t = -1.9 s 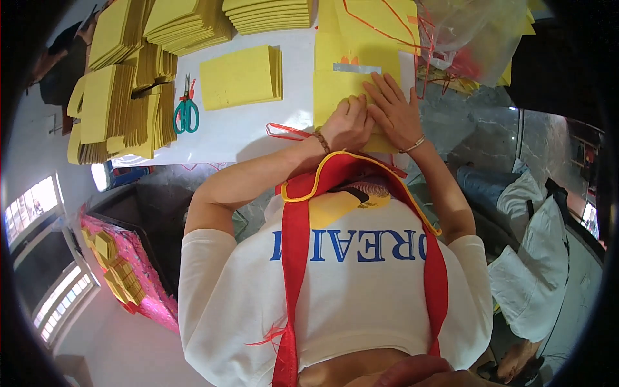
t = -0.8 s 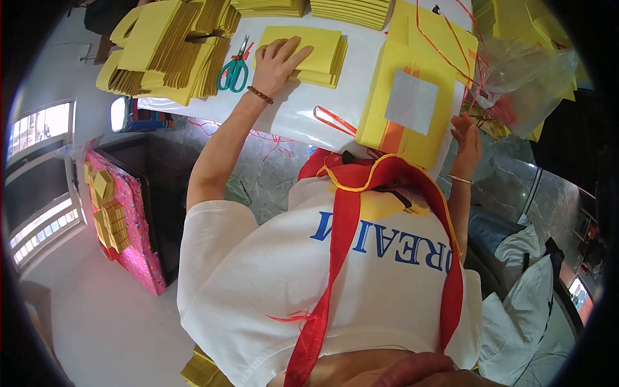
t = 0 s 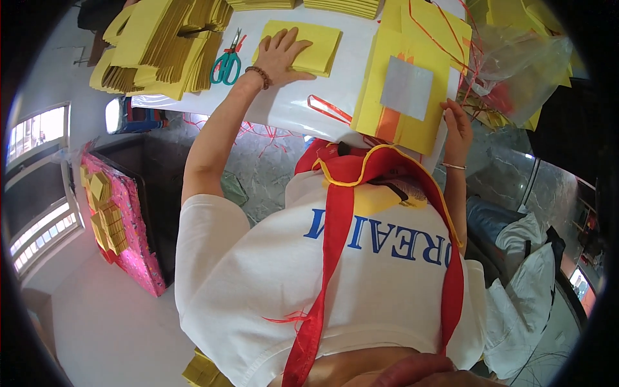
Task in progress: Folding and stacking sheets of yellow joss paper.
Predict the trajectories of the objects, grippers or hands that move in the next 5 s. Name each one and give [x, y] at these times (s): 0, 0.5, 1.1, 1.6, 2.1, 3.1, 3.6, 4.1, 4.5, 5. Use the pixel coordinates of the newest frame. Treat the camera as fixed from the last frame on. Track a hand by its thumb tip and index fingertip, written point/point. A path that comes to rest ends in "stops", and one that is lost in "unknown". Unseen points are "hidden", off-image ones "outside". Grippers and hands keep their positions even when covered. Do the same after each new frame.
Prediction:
yellow joss paper sheet: [406, 89] [406, 89] [409, 90] [409, 91] [411, 93] [405, 94] [408, 91] [405, 93] [408, 93] [396, 57]
left hand: [308, 75]/[309, 42] [306, 76]/[309, 39] [379, 132]/[381, 121] [378, 97]/[375, 100] [364, 98]/[389, 93] [374, 84]/[367, 87] [373, 79]/[362, 67] [408, 115]/[418, 87] [400, 123]/[419, 96] [373, 67]/[401, 51]
right hand: [448, 111]/[448, 100] [441, 116]/[444, 104] [426, 120]/[423, 116] [430, 121]/[431, 106] [430, 121]/[437, 104] [424, 114]/[430, 101] [424, 112]/[431, 99] [422, 112]/[434, 99] [404, 134]/[418, 110] [456, 114]/[454, 96]

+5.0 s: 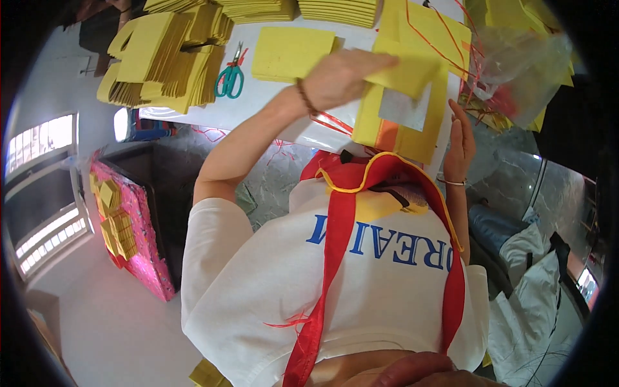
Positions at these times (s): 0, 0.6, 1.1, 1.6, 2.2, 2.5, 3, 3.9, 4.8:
yellow joss paper sheet: [389, 70] [293, 58] hidden hidden hidden hidden hidden hidden hidden
stack of folded yellow joss paper: [295, 57] [295, 57] [297, 60] [297, 62] [301, 55] [289, 43] [297, 49] [302, 57] [312, 55]
left hand: [368, 80]/[395, 62] [292, 79]/[306, 59] [278, 60]/[259, 51] [274, 64]/[256, 43] [274, 68]/[259, 42] [294, 68]/[280, 44] [303, 77]/[286, 54] [279, 58]/[279, 56] [289, 60]/[271, 56]
right hand: [454, 122]/[453, 103] [322, 79]/[326, 63] [320, 81]/[329, 53] [327, 76]/[359, 41] [325, 68]/[330, 49] [321, 63]/[319, 48] [302, 73]/[319, 22] [318, 67]/[322, 52] [330, 59]/[357, 40]

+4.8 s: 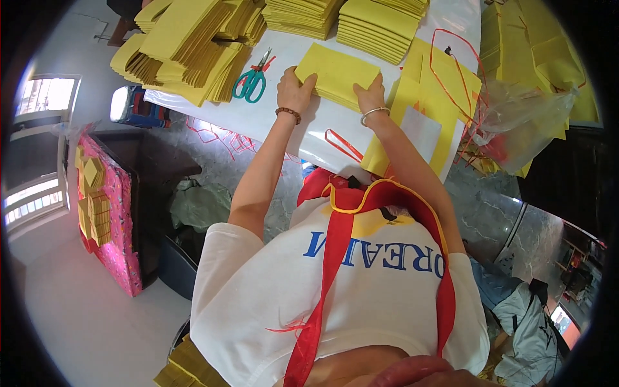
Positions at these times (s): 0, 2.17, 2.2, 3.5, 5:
left hand: [315, 77]/[296, 69] [383, 36]/[379, 17] [382, 37]/[377, 19] [373, 39]/[364, 25] outside
right hand: [352, 85]/[379, 72] [410, 28]/[394, 38] [407, 27]/[392, 38] [389, 36]/[390, 41] [380, 54]/[385, 42]

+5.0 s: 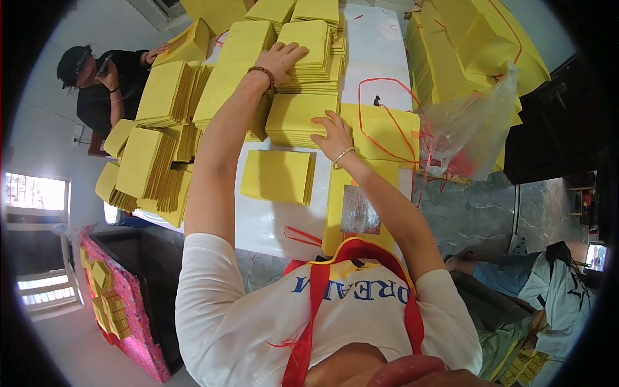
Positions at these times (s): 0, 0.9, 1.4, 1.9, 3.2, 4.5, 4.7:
left hand: [287, 78]/[305, 52] [319, 137]/[322, 111] [341, 217]/[323, 189] [324, 228]/[309, 203] [342, 251]/[353, 238] [345, 224]/[343, 225] [344, 224]/[344, 226]
right hand: [312, 137]/[314, 122] [368, 124]/[367, 111] [411, 199]/[413, 186] [392, 210]/[395, 194] [379, 229]/[377, 225] [384, 227]/[389, 203] [384, 228]/[387, 205]

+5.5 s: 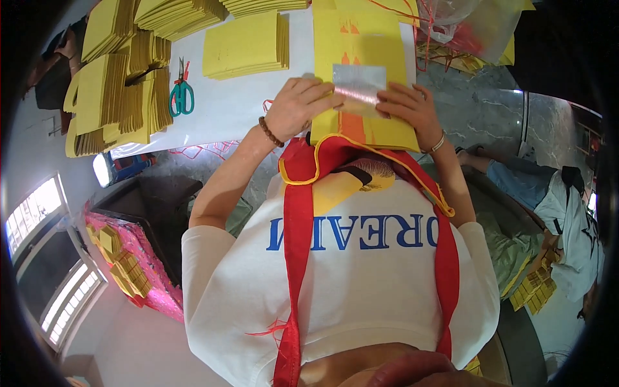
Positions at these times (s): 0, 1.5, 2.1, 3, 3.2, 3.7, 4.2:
yellow joss paper sheet: [360, 91] [361, 72] [360, 74] [242, 45] [242, 45] [248, 46] [239, 38]
left hand: [321, 107]/[339, 96] [374, 96]/[383, 64] [364, 111]/[373, 75] [238, 56]/[249, 34] [238, 58]/[251, 35] [253, 73]/[258, 43] [293, 86]/[306, 53]
right hand: [392, 120]/[382, 103] [385, 84]/[390, 66] [366, 116]/[377, 85] [408, 74]/[401, 62] [405, 80]/[398, 70] [400, 85]/[399, 70] [386, 91]/[385, 77]

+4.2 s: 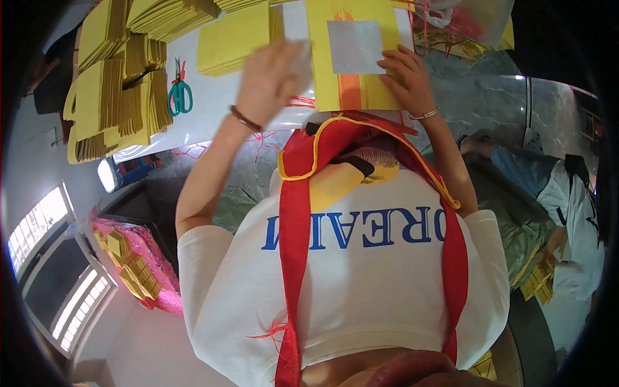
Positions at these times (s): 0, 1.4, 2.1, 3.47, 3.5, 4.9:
yellow joss paper sheet: [355, 48] [358, 55] [357, 47] [357, 57] [355, 56] [236, 41]
left hand: [288, 78]/[298, 43] [334, 72]/[337, 77] [322, 89]/[337, 58] [337, 66]/[322, 28] [343, 67]/[332, 27] [232, 54]/[243, 27]
right hand: [384, 77]/[382, 63] [390, 83]/[386, 58] [395, 77]/[391, 55] [385, 70]/[393, 49] [384, 70]/[393, 50] [432, 60]/[410, 49]

